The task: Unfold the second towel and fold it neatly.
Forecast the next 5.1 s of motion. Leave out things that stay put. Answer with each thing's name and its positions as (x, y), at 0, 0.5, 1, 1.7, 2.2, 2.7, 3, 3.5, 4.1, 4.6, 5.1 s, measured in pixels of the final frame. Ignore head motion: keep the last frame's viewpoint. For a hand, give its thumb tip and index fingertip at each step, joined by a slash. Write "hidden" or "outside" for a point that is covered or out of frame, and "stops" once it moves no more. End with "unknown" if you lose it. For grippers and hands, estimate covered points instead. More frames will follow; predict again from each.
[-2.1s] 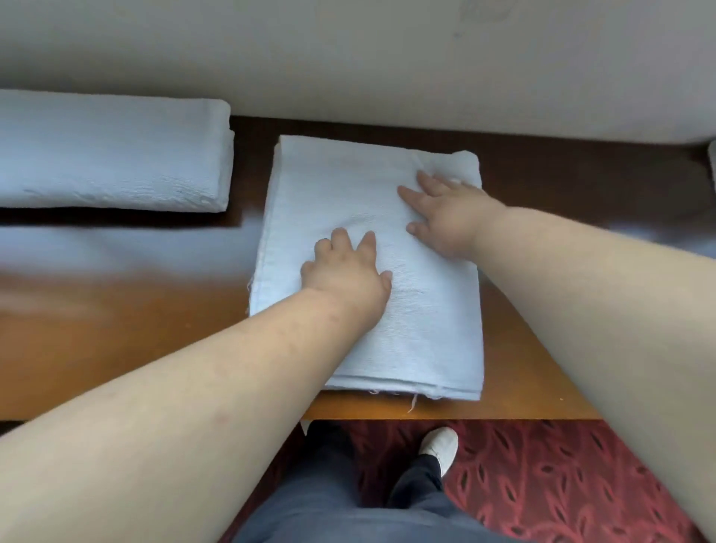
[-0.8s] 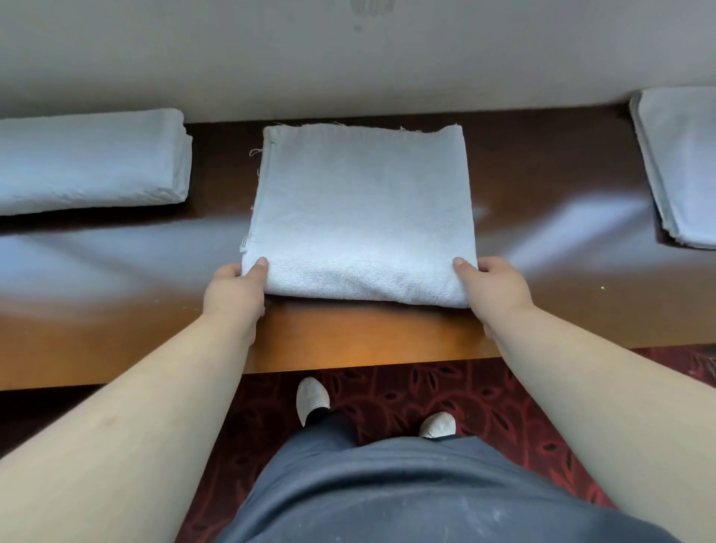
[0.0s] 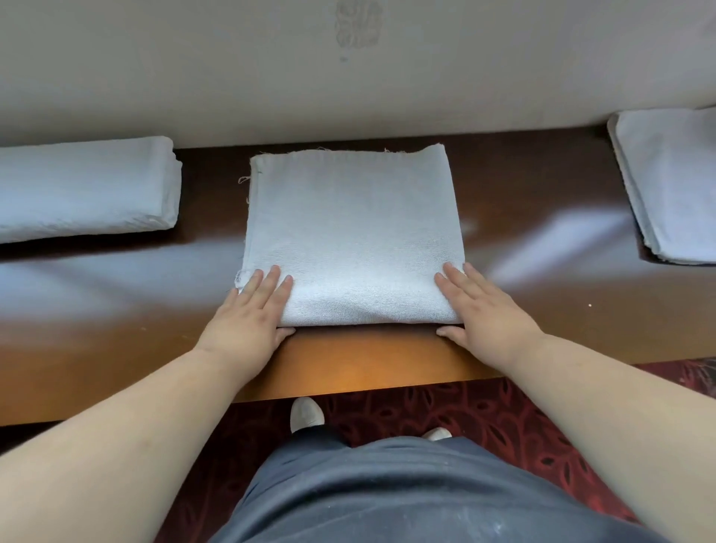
thick white bath towel: (352, 235) (363, 279) (363, 237) (365, 238) (365, 238) (365, 238) (364, 240) (392, 269) (128, 204) (17, 140) (68, 175)
left hand: (291, 321)/(283, 272) (245, 330)/(255, 307) (250, 190)/(237, 176) (381, 235)/(382, 204) (357, 222)/(357, 191) (294, 199)/(276, 178) (286, 203)/(253, 233) (286, 238)/(286, 265) outside outside outside
right hand: (439, 329)/(438, 273) (485, 341)/(473, 293) (475, 186)/(476, 184) (385, 223)/(391, 200) (403, 223)/(417, 192) (432, 210)/(452, 178) (453, 203)/(463, 232) (480, 224)/(463, 245) (249, 143)/(219, 160) (117, 94)/(119, 113) (134, 135)/(158, 146)

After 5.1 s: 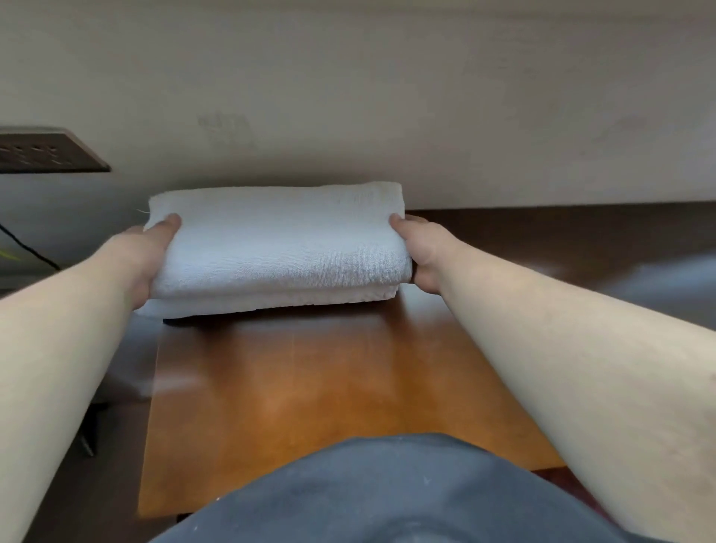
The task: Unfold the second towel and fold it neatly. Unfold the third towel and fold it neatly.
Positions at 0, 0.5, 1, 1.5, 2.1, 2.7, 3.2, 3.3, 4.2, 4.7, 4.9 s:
left hand: (167, 202)/(145, 227) (185, 205)/(178, 222) (178, 196)/(140, 193) (281, 222)/(278, 189) (302, 212)/(295, 171) outside outside outside outside outside outside
right hand: (389, 217)/(389, 220) (382, 197)/(388, 211) (392, 183)/(404, 193) (296, 240)/(314, 193) (347, 220)/(373, 176) outside unknown

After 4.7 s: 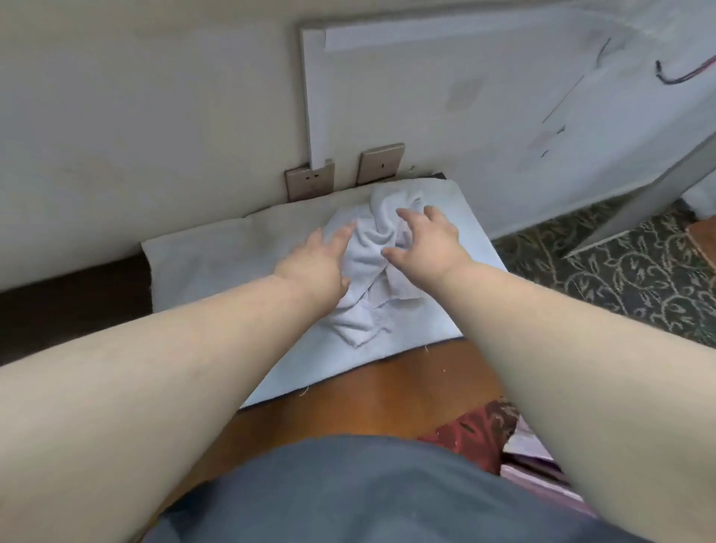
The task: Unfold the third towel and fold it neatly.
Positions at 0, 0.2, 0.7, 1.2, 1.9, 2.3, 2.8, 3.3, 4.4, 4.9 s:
thin white hand towel: (371, 266) (369, 263) (328, 236) outside hidden hidden outside outside hidden outside
left hand: (346, 274)/(349, 217) (347, 275)/(341, 220) (310, 250)/(301, 200) (7, 398)/outside unknown
right hand: (384, 247)/(401, 207) (371, 242)/(392, 198) (324, 219)/(322, 208) (2, 352)/outside unknown

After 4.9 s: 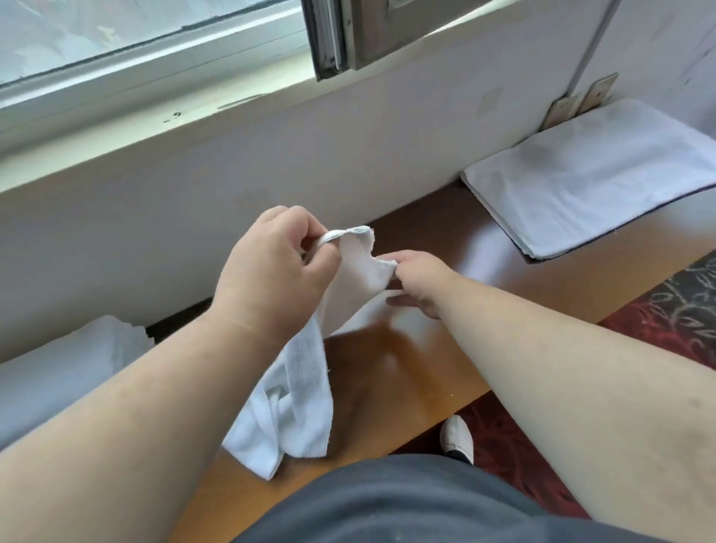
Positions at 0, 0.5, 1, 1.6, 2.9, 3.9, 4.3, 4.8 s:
thin white hand towel: (313, 341) (383, 280) (400, 304) (376, 298) (338, 352) (304, 375) (316, 341) (316, 341)
left hand: (327, 241)/(321, 249) (482, 254)/(474, 260) (367, 326)/(359, 324) (268, 397)/(271, 404) (203, 350)/(176, 356) (173, 488)/(181, 471) (234, 428)/(218, 405) (396, 357)/(398, 331)
right hand: (389, 272)/(370, 266) (407, 192)/(395, 189) (409, 243)/(405, 235) (310, 396)/(288, 378) (209, 354)/(210, 361) (177, 314)/(179, 292) (313, 339)/(312, 308) (462, 337)/(466, 303)

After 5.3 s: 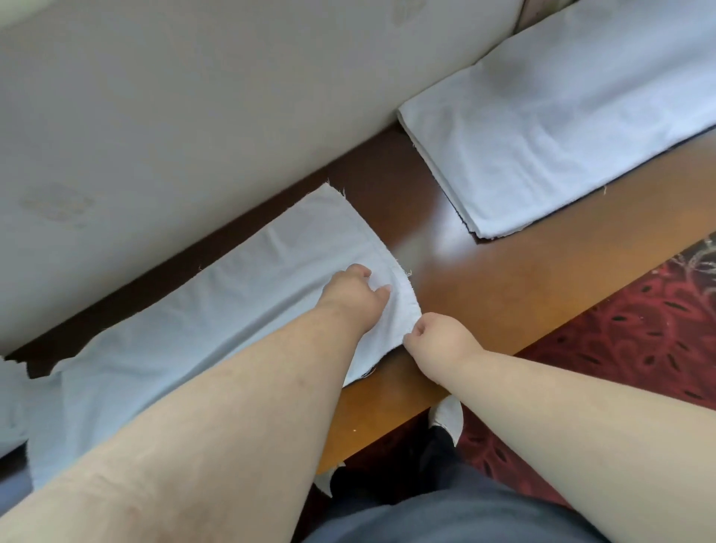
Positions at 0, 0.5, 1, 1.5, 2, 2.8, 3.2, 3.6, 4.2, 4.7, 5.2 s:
thin white hand towel: (229, 319) (256, 305) (376, 334) (334, 331) (200, 360) (155, 389) (159, 401) (169, 385) (214, 364) (220, 376) (220, 404)
left hand: (385, 284)/(365, 270) (394, 225)/(390, 241) (383, 193)/(378, 198) (336, 162)/(338, 153) (137, 284)/(132, 237) (54, 360)/(61, 328) (105, 383)/(104, 360) (186, 411)/(178, 395) (239, 443)/(231, 406) (219, 489)/(208, 457) outside/(172, 533)
right hand: (409, 333)/(416, 342) (433, 324)/(456, 295) (440, 337)/(452, 339) (370, 369)/(401, 362) (200, 516)/(230, 475) outside/(74, 534) (150, 353)/(145, 343) (237, 341)/(230, 300) (294, 434)/(282, 370) (326, 465)/(308, 399) (373, 426)/(355, 425)

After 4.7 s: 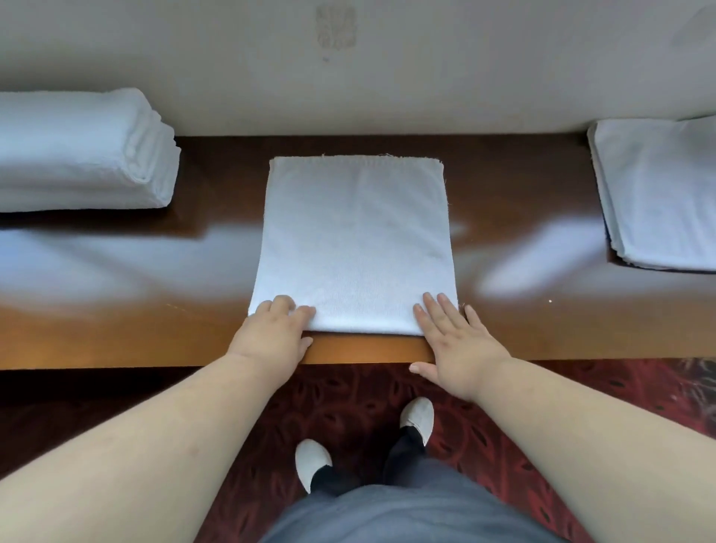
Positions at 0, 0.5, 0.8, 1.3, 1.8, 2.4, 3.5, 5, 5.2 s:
thin white hand towel: (356, 244) (349, 264) (342, 276) (352, 242) (352, 232) (349, 239) (352, 244) (40, 89) (4, 78)
left hand: (310, 330)/(309, 303) (244, 345)/(254, 343) (234, 348)/(236, 341) (240, 196)/(246, 214) (258, 185)/(249, 184) (258, 269)/(248, 255) (274, 232)/(258, 254) outside outside
right hand: (409, 360)/(419, 302) (465, 350)/(448, 343) (462, 356)/(451, 354) (465, 208)/(464, 213) (438, 191)/(460, 180) (445, 268)/(459, 256) (424, 227)/(433, 239) (114, 63)/(128, 14) (74, 52)/(92, 12)

